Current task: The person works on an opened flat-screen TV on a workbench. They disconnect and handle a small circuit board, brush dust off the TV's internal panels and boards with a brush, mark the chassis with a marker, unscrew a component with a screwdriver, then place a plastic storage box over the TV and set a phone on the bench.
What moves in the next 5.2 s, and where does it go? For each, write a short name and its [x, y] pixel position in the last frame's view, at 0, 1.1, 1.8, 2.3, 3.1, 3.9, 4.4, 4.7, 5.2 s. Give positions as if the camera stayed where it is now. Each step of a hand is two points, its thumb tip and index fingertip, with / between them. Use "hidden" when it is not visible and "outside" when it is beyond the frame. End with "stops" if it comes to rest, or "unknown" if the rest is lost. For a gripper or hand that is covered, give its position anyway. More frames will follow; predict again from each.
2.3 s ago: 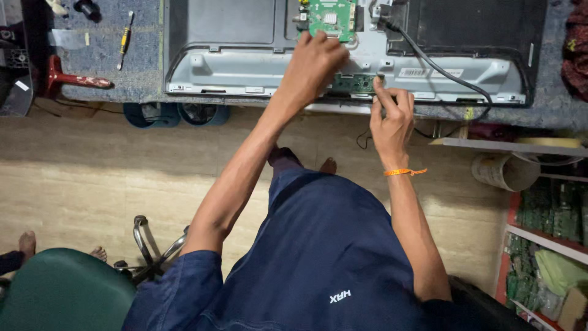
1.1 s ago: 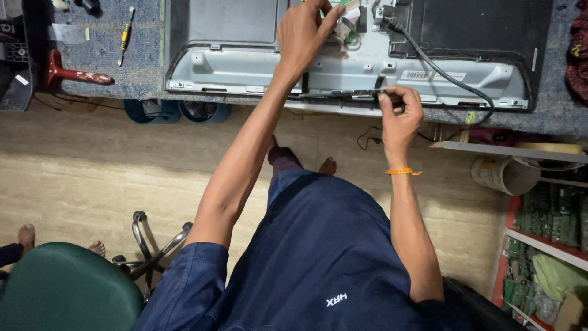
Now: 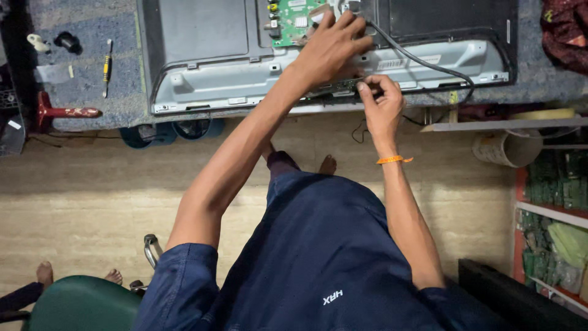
white flat ribbon cable: [319, 15] [316, 58] [316, 58] [316, 58] [316, 58] [316, 58] [316, 58] [316, 58] [307, 49]
left hand: [356, 71]/[366, 45] [318, 107]/[321, 94] [284, 99]/[281, 95] [282, 95]/[277, 92] [278, 111]/[282, 86] [336, 176]/[346, 171] outside [311, 100]/[298, 115] [309, 83]/[302, 87]
right hand: [361, 85]/[367, 82] [361, 81]/[371, 78] [364, 89]/[367, 82] [364, 89]/[367, 80] [366, 90]/[368, 81] [391, 111]/[390, 104] [356, 101]/[356, 95] [330, 63]/[333, 51] [306, 44]/[311, 39]

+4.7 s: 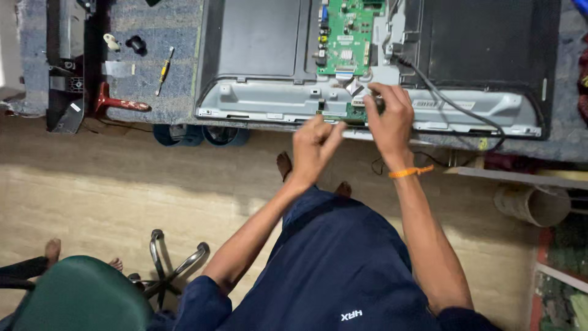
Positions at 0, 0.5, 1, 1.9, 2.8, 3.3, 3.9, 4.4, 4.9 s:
red-handled dusting brush: [114, 102] [114, 102] [114, 102] [114, 102] [114, 102] [114, 102] [91, 96] [80, 105] [291, 108]
white flat ribbon cable: [355, 87] [346, 79] [347, 80] [350, 87] [278, 120] [177, 89] stops
left hand: [344, 125]/[329, 137] [344, 110]/[336, 112] [337, 76]/[342, 67] [319, 81]/[318, 78] [272, 114]/[278, 114] [181, 84]/[185, 88] [130, 98]/[114, 97] [99, 150]/[105, 150] [186, 165]/[210, 133]
right hand: [367, 95]/[371, 84] [346, 74]/[351, 71] [350, 73]/[355, 65] [345, 115]/[358, 81] [344, 146]/[343, 138] [317, 154]/[313, 147] [212, 146]/[204, 139] [155, 143]/[141, 126] [297, 109]/[296, 89]

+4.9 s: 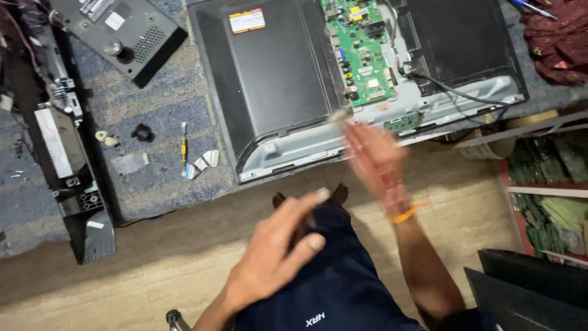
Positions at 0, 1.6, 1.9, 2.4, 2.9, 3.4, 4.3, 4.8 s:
red-handled dusting brush: [360, 147] [251, 182] [327, 130] [267, 205] [276, 199] [429, 168] [460, 111] [545, 103]
black power cord: [469, 97] [469, 97] [469, 97] [469, 97] [469, 97] [469, 97] [430, 152] [418, 144]
left hand: [315, 240]/[318, 200] [158, 193]/[171, 188] [116, 211]/[129, 205] [138, 216]/[151, 211] [185, 176]/[198, 177] [267, 167]/[271, 167] [420, 149]/[421, 136] [415, 150]/[419, 137]
right hand: [351, 143]/[349, 128] [271, 168]/[265, 149] [292, 148]/[289, 135] [263, 203]/[246, 189] [274, 196]/[266, 171] [404, 161]/[418, 142] [455, 108]/[458, 91] [526, 92]/[537, 83]

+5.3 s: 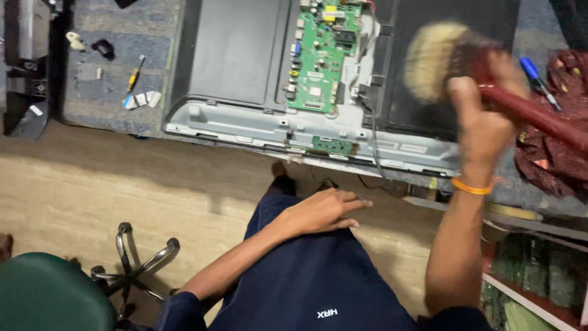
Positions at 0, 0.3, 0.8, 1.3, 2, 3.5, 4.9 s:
red-handled dusting brush: [487, 87] outside outside [283, 13] outside outside [396, 93]
left hand: [354, 225]/[368, 201] [299, 181]/[301, 166] [262, 159]/[263, 149] [247, 151]/[249, 142] [229, 144]/[232, 136] [248, 148]/[252, 144] [325, 187]/[329, 179]
right hand: [441, 92]/[468, 70] outside [330, 4]/outside [279, 41]/[268, 29] outside outside [372, 113]/[398, 115]

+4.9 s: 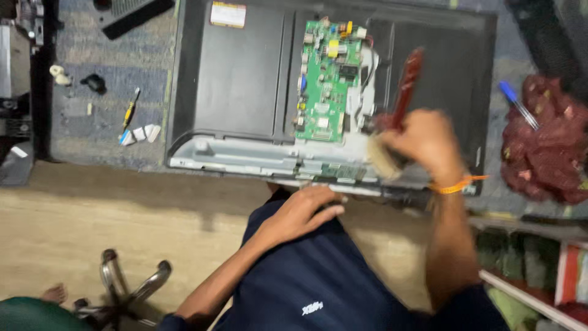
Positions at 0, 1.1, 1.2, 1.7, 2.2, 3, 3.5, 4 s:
red-handled dusting brush: [397, 120] [464, 107] [460, 124] [461, 139] [410, 107] [430, 113] [454, 54] [432, 19]
black power cord: [381, 188] [381, 171] [387, 168] [375, 168] [347, 171] [365, 167] stops
left hand: [339, 215]/[340, 204] [390, 187]/[379, 184] [393, 174]/[390, 179] [381, 152]/[382, 156] [345, 156]/[351, 170] [351, 201]/[350, 204] [304, 171]/[310, 180] [270, 161]/[279, 168]
right hand: [376, 139]/[398, 138] [442, 107]/[457, 91] [441, 123]/[453, 112] [441, 137]/[467, 113] [421, 67]/[423, 62] [414, 101]/[413, 93] [431, 58]/[430, 51] [423, 20]/[424, 20]

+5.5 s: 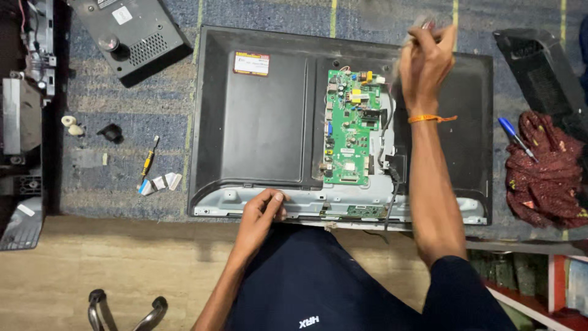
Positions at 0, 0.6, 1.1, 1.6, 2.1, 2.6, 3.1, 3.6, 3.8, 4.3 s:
red-handled dusting brush: [413, 46] [427, 38] [413, 76] [391, 86] [416, 91] [430, 87] [424, 93] [384, 77] [355, 58] [396, 15]
left hand: [279, 195]/[288, 203] [256, 200]/[267, 204] [273, 190]/[282, 196] [287, 193]/[295, 201] [293, 195]/[301, 204] [300, 197]/[307, 206] [288, 198]/[296, 207] [301, 200]/[308, 207] [295, 198]/[303, 206] [281, 193]/[289, 201]
right hand: [405, 44]/[405, 38] [399, 73]/[396, 55] [396, 92]/[394, 77] [376, 104]/[375, 87] [385, 94]/[394, 86] [389, 89]/[402, 77] [393, 102]/[403, 84] [352, 83]/[363, 65] [340, 69]/[350, 47] [374, 23]/[381, 23]

